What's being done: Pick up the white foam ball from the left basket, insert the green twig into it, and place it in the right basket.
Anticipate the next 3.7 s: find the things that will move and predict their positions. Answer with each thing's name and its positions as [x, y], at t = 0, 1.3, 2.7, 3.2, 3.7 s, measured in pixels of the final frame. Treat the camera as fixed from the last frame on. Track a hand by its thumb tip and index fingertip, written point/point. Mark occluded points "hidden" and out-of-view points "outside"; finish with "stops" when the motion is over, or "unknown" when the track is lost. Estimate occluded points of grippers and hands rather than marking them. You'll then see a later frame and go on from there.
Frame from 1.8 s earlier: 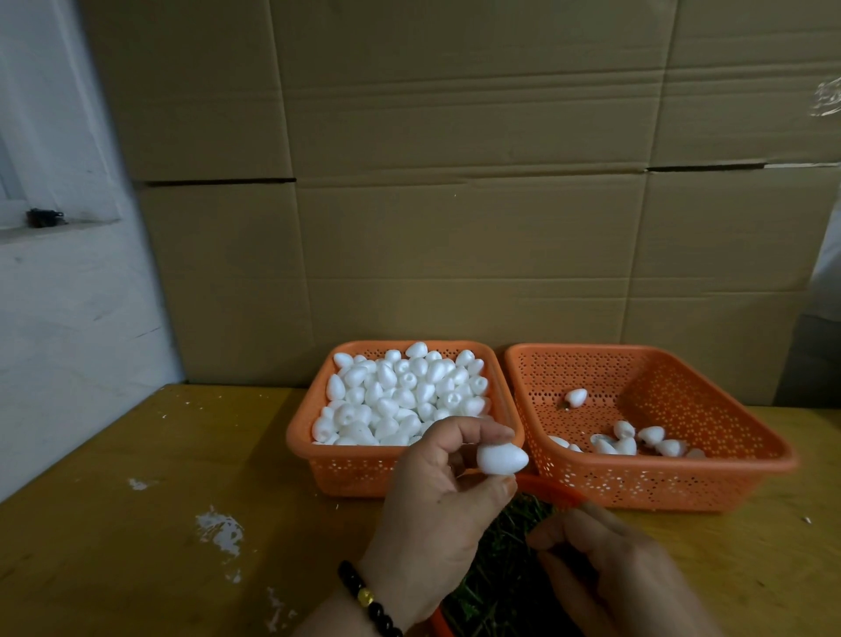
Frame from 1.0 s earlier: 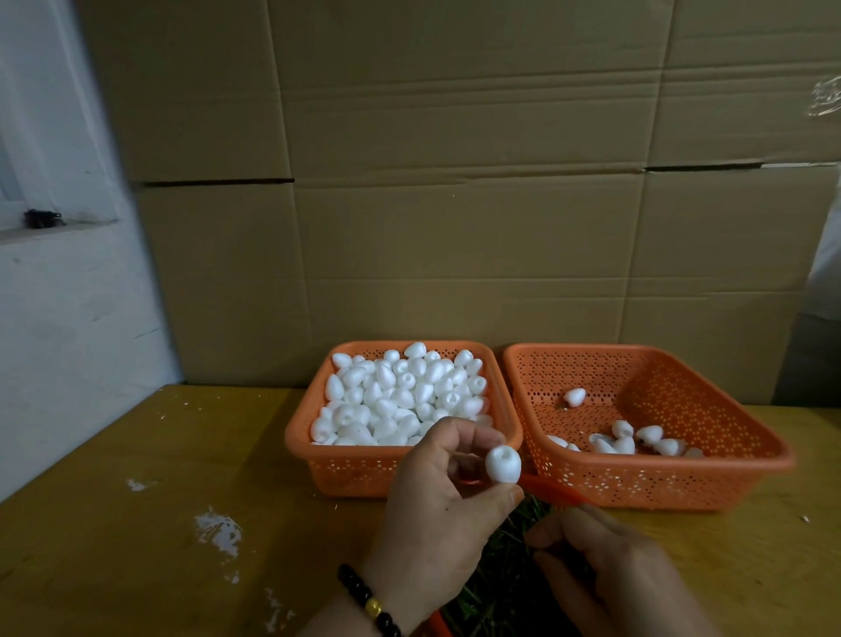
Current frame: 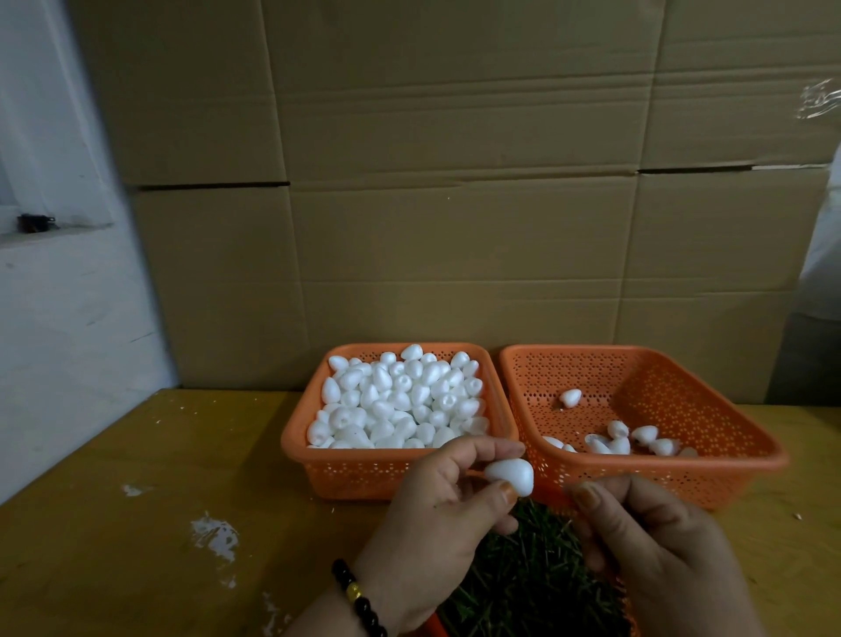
white foam ball: [511, 477] [527, 489] [501, 465] [514, 487] [549, 503]
green twig: [562, 490] [556, 495] [508, 461] [526, 482] [566, 499]
left hand: [518, 492]/[531, 452] [534, 492]/[535, 474] [512, 503]/[518, 441] [527, 511]/[541, 467] [537, 496]/[555, 492]
right hand: [576, 504]/[562, 517] [570, 515]/[560, 488] [554, 542]/[553, 481] [522, 538]/[523, 461] [530, 531]/[539, 485]

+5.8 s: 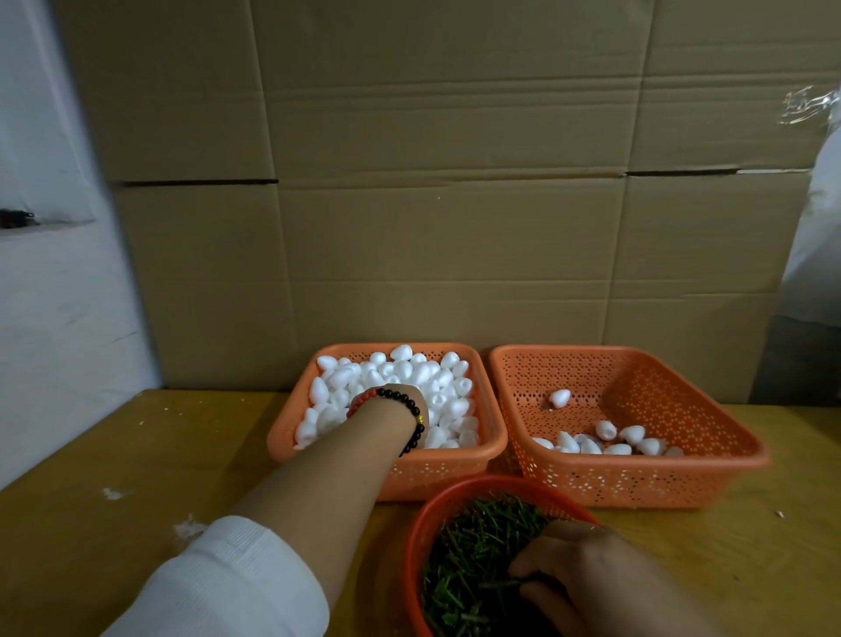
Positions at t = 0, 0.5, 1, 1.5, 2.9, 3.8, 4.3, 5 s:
white foam ball: hidden hidden hidden [452, 438] [493, 488] [478, 451] [470, 450] [476, 464]

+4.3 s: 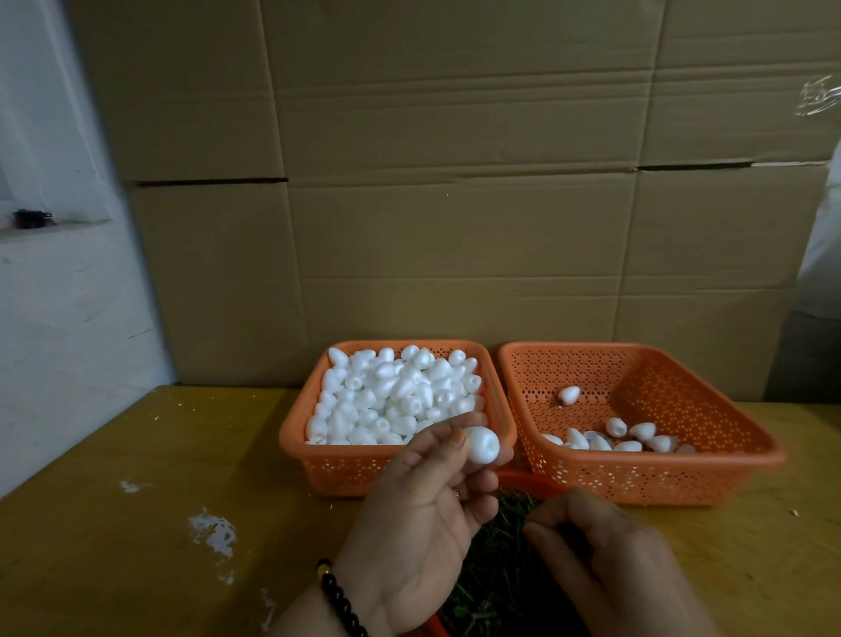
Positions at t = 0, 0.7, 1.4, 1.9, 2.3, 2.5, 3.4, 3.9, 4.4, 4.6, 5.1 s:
white foam ball: [481, 445] [486, 459] [510, 484] [515, 488] [520, 494] [521, 496] [507, 480] [506, 492] [526, 489] [538, 493] [545, 500]
green twig: hidden [546, 479] [538, 487] [537, 491] [538, 495] [538, 496] [522, 477] [507, 495] [521, 466] [514, 467] [502, 486]
left hand: [472, 441]/[493, 422] [475, 439]/[496, 449] [506, 462]/[520, 479] [512, 471]/[524, 486] [517, 477]/[525, 488] [519, 480]/[527, 492] [528, 519]/[524, 455] [514, 550]/[509, 492] [541, 538]/[525, 479] [532, 524]/[532, 483] [547, 540]/[532, 480]
right hand: [527, 553]/[530, 548] [565, 505]/[553, 459] [554, 506]/[549, 481] [550, 518]/[542, 487] [550, 518]/[542, 487] [550, 521]/[539, 489] [550, 534]/[549, 457] [534, 533]/[540, 470] [533, 524]/[528, 470] [536, 523]/[534, 466] [526, 533]/[535, 475]

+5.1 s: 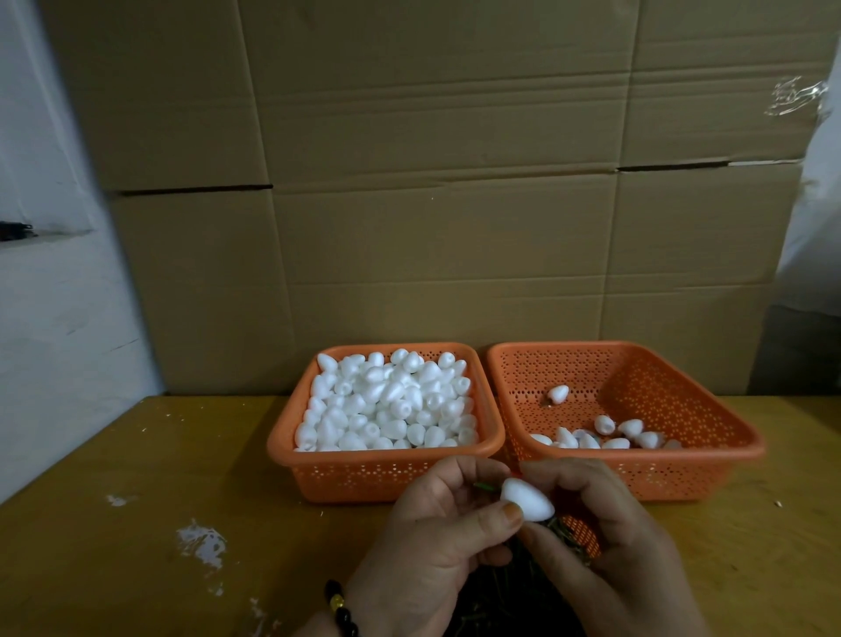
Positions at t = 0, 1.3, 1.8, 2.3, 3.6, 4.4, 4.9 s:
white foam ball: [527, 500] [578, 427] stops
white foam ball: hidden hidden hidden hidden [452, 449] [472, 469] [469, 470]
left hand: [530, 540]/[517, 481] [425, 391]/[435, 388] unknown
right hand: [510, 534]/[518, 476] [491, 614]/[455, 533] outside outside/[417, 597] [512, 552]/[514, 537] [519, 539]/[519, 517] [529, 534]/[527, 504]

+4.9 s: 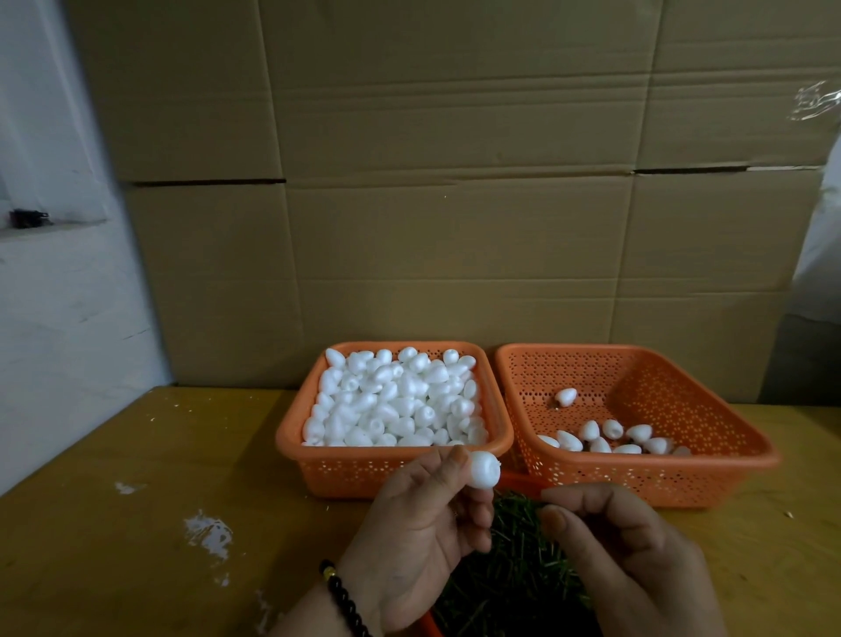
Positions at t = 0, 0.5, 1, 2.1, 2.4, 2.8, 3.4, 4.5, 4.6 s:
white foam ball: [481, 470] [493, 482] [509, 496] [520, 504] [522, 505] [518, 500] [493, 475] [472, 459] [475, 458]
green twig: [535, 504] [539, 498] [534, 496] [537, 506] [539, 508] [534, 500] [501, 462] hidden hidden
left hand: [478, 445]/[496, 472] [487, 457]/[506, 489] [520, 481]/[509, 504] [523, 499]/[513, 505] [525, 501]/[515, 506] [521, 500]/[511, 501] [510, 505]/[517, 470] [468, 458]/[499, 447] [472, 457]/[500, 449]
right hand: [540, 536]/[539, 506] [550, 526]/[549, 513] [548, 524]/[546, 506] [530, 520]/[538, 495] [541, 531]/[540, 505] [539, 540]/[538, 489] [539, 547]/[538, 483] [537, 548]/[535, 491] [537, 551]/[536, 493]

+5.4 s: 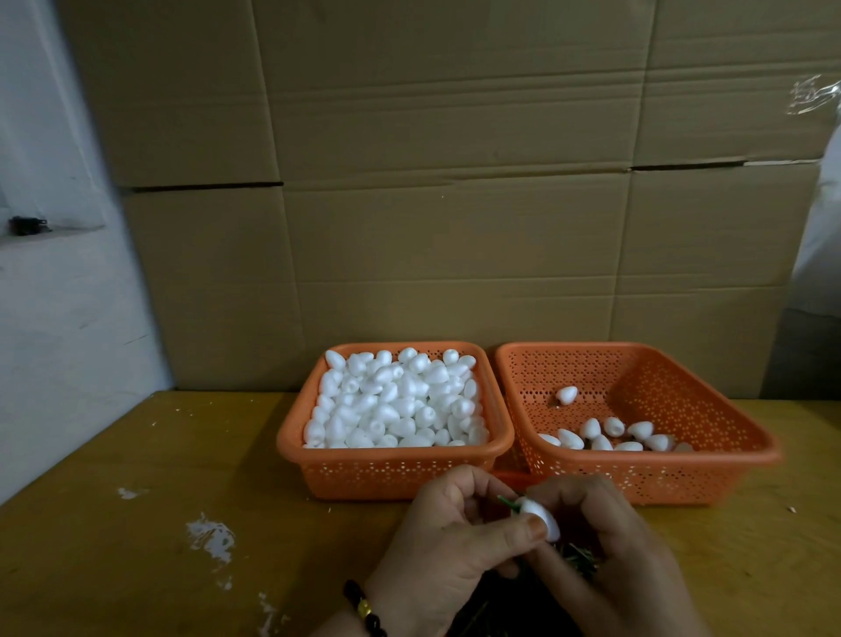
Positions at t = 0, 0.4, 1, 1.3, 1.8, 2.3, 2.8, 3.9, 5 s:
white foam ball: [537, 519] [581, 441] hidden hidden hidden hidden hidden hidden hidden
white foam ball: hidden hidden hidden hidden hidden [459, 410] [462, 429] [475, 465] [470, 456]
left hand: [550, 546]/[519, 504] [537, 515]/[522, 499] [491, 462]/[492, 456] [456, 391]/[461, 382] [469, 418]/[471, 401] [456, 399]/[471, 394] [469, 438]/[481, 412] [487, 462]/[501, 447] [473, 449]/[496, 449]
right hand: [514, 546]/[526, 514] [573, 455]/[578, 430] [586, 454]/[587, 438] outside/[477, 565] [483, 613]/[458, 536] [480, 613]/[460, 546] [480, 606]/[458, 550] [490, 610]/[497, 574] [543, 515]/[546, 502]

